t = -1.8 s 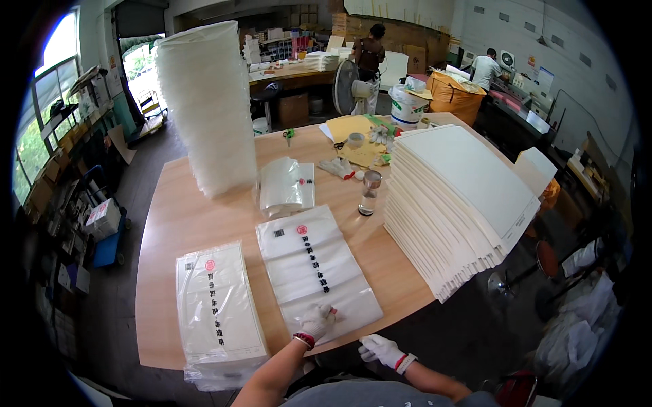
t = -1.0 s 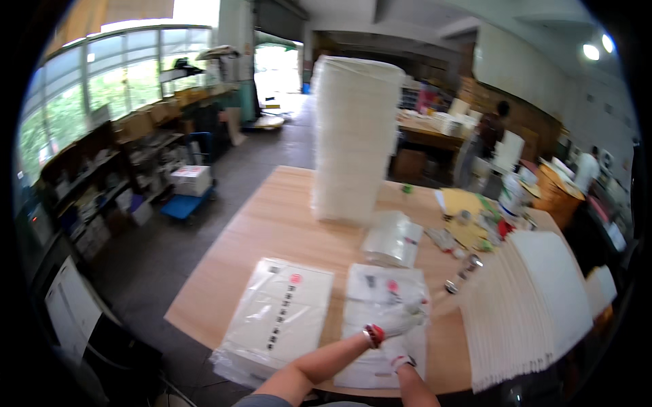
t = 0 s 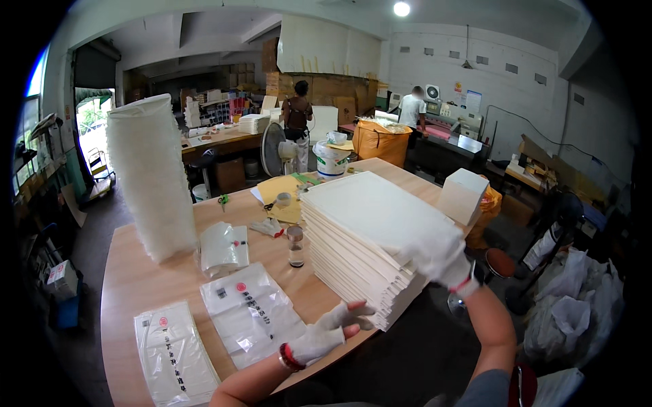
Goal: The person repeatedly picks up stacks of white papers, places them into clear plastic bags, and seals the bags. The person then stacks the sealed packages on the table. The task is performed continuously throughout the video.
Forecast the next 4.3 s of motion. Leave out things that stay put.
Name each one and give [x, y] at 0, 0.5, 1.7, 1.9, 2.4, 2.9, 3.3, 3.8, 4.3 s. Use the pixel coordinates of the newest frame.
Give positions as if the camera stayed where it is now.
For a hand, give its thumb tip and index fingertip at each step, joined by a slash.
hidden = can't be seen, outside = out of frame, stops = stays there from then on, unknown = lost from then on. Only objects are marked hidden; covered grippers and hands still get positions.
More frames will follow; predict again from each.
clear printed plastic bag: [253, 310] [253, 310] [264, 304] [264, 303] [282, 360] [273, 358] [178, 342] [172, 358] [172, 358]
bundle of white papers: [377, 212] [364, 285] [291, 342] [293, 347] [286, 363] [275, 358] [178, 338] [172, 355] [172, 355]
clear printed plastic bag: hidden hidden hidden hidden [226, 312] [226, 312] [226, 312] [226, 312] [244, 313]
left hand: [361, 326]/[369, 315] [321, 367]/[325, 342] [298, 338]/[297, 327] [251, 333]/[248, 329] outside outside [162, 406]/[165, 404] outside [286, 357]/[286, 358]
right hand: [411, 264]/[410, 256] [412, 308]/[401, 310] [311, 327]/[324, 312] [311, 318]/[315, 306] [340, 388]/[339, 369] [353, 378]/[349, 380] [237, 389]/[232, 390] [282, 397]/[273, 399] [319, 379]/[318, 381]

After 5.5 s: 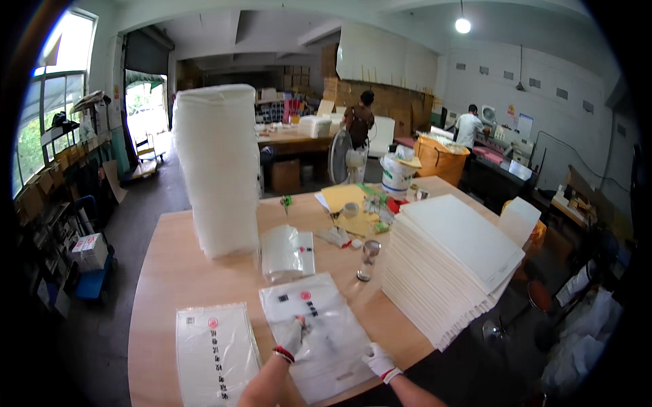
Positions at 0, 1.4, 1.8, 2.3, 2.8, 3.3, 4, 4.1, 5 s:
clear printed plastic bag: [318, 332] [341, 340] [341, 340] [322, 338] [335, 323] [325, 325] [340, 365] [341, 373] [223, 366]
bundle of white papers: [465, 238] [468, 263] [448, 313] [415, 336] [351, 355] [339, 372] [336, 362] [338, 371] [221, 361]
left hand: [303, 319]/[304, 321] [434, 333]/[444, 318] [404, 376]/[404, 348] [335, 326]/[332, 312] [373, 359]/[371, 345] [299, 367]/[296, 366] outside outside outside
right hand: [359, 358]/[368, 346] [480, 319]/[471, 301] [490, 330]/[478, 330] [417, 381]/[420, 375] [374, 356]/[382, 342] [371, 358]/[371, 341] [401, 406]/[396, 395] [403, 405]/[397, 400] outside

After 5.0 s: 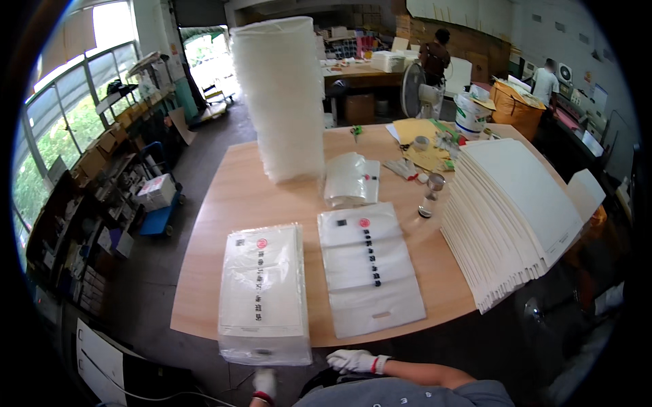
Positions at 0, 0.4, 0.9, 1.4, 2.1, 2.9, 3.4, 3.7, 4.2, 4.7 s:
clear printed plastic bag: [371, 267] [370, 267] [369, 263] [371, 264] [390, 264] [378, 275] [374, 268] [389, 262] [373, 248] [384, 313]
bundle of white papers: [522, 191] [522, 191] [522, 191] [522, 191] [522, 186] [508, 273] [459, 296] [413, 295] [384, 299] [382, 314]
left hand: [273, 366]/[271, 364] [385, 310]/[383, 307] [367, 275]/[369, 278] [390, 251]/[392, 244] [423, 297]/[429, 281] [451, 350]/[460, 308] [395, 272]/[400, 264] [442, 296]/[444, 287] [346, 281]/[342, 274] [346, 371]/[344, 366]
right hand: [333, 359]/[330, 361] [400, 345]/[397, 345] [382, 299]/[385, 295] [368, 292]/[370, 277] [545, 255]/[553, 232] [505, 321]/[501, 305] [458, 346]/[463, 334] [419, 309]/[424, 305] [417, 280]/[424, 263] [415, 363]/[419, 341]

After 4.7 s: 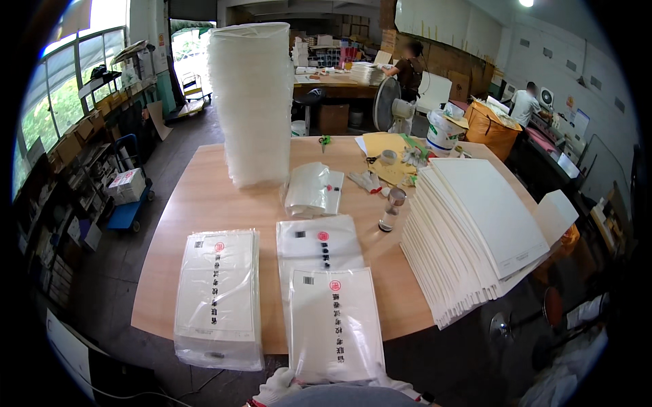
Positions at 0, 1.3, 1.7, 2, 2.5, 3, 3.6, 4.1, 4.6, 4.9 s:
clear printed plastic bag: [335, 324] [215, 287] stops
bundle of white papers: [335, 325] [217, 282] stops
clear printed plastic bag: [322, 254] [322, 254] [322, 277] [327, 274] [322, 271] [330, 274] [333, 277] [333, 277] [324, 280] [328, 283]
bundle of white papers: [491, 211] [491, 211] [491, 211] [491, 211] [491, 211] [491, 211] [501, 212] [457, 308] [417, 312] [359, 320]
left hand: [299, 379]/[297, 374] [226, 369]/[225, 365] [336, 327]/[334, 321] [330, 316]/[330, 314] [324, 267]/[325, 267] [348, 285]/[346, 264] [422, 332]/[433, 314] [392, 357]/[407, 317] [331, 283]/[325, 260] [380, 325]/[387, 308]
right hand: [370, 374]/[374, 354] [282, 370]/[278, 367] [355, 355]/[352, 355] [341, 331]/[340, 333] [328, 302]/[331, 290] [387, 319]/[384, 313] [516, 259]/[516, 254] [502, 327]/[491, 327] [399, 354]/[408, 340] [365, 338]/[374, 326]

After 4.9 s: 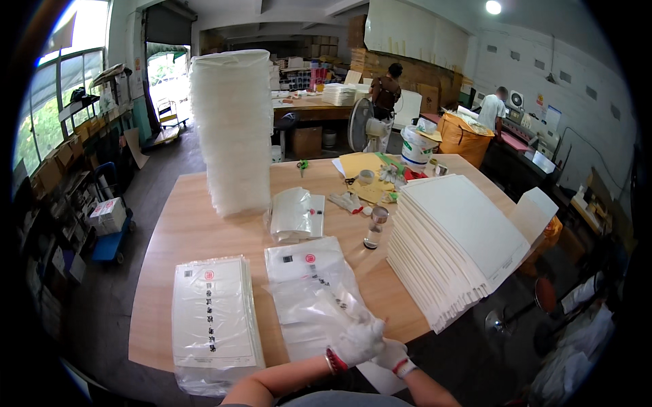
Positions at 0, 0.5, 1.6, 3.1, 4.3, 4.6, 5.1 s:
clear printed plastic bag: [326, 303] [318, 283] [329, 340] [217, 319] stops
bundle of white papers: [359, 336] [336, 332] [328, 338] [217, 314] stops
clear printed plastic bag: hidden hidden [315, 277] [322, 295] [347, 304] [336, 303] [336, 303]
bundle of white papers: [469, 224] [469, 224] [469, 224] [469, 224] [486, 219] [483, 292] [464, 303]
left hand: [381, 338]/[386, 321] [298, 317]/[294, 306] [314, 391]/[316, 390] [329, 333]/[330, 333] [379, 328]/[384, 312] [435, 316]/[448, 316] [416, 378]/[420, 347]
right hand: [367, 352]/[373, 340] [363, 307]/[368, 293] [375, 371]/[367, 371] [336, 334]/[332, 336] [496, 272]/[499, 260] [450, 371]/[446, 356] [415, 349]/[423, 338]

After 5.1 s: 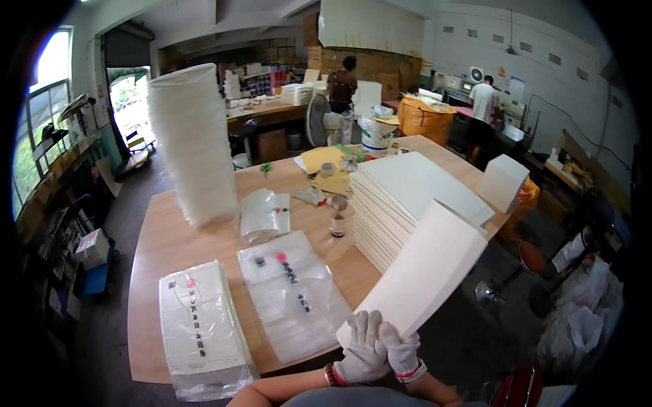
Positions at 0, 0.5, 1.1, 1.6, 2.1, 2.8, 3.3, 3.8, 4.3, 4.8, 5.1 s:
clear printed plastic bag: [295, 293] [290, 293] [296, 274] [300, 295] [314, 319] [322, 333] [311, 328] [192, 328] [196, 325] stops
bundle of white papers: [420, 273] [351, 312] [323, 322] [317, 338] [318, 331] [323, 335] [310, 326] [190, 320] [196, 320] stops
clear printed plastic bag: hidden hidden hidden hidden [281, 266] [281, 266] [281, 266] [281, 266] [281, 266] [291, 279] [285, 280]
left hand: [394, 355]/[386, 322] [303, 271]/[311, 270] [303, 312]/[301, 301] [281, 348]/[275, 345] [274, 350]/[278, 351] [301, 393]/[297, 387] [298, 384]/[300, 382] [171, 382]/[172, 382] [306, 369]/[303, 362] [308, 325]/[308, 324] [287, 299]/[290, 298]
right hand: [386, 326]/[393, 314] [372, 354]/[377, 341] [346, 294]/[351, 285] [354, 332]/[352, 314] [357, 342]/[358, 317] [375, 377]/[373, 360] [376, 351]/[373, 350] [247, 378]/[242, 380] [324, 362]/[321, 363] [323, 335]/[322, 336] [328, 326]/[334, 320]

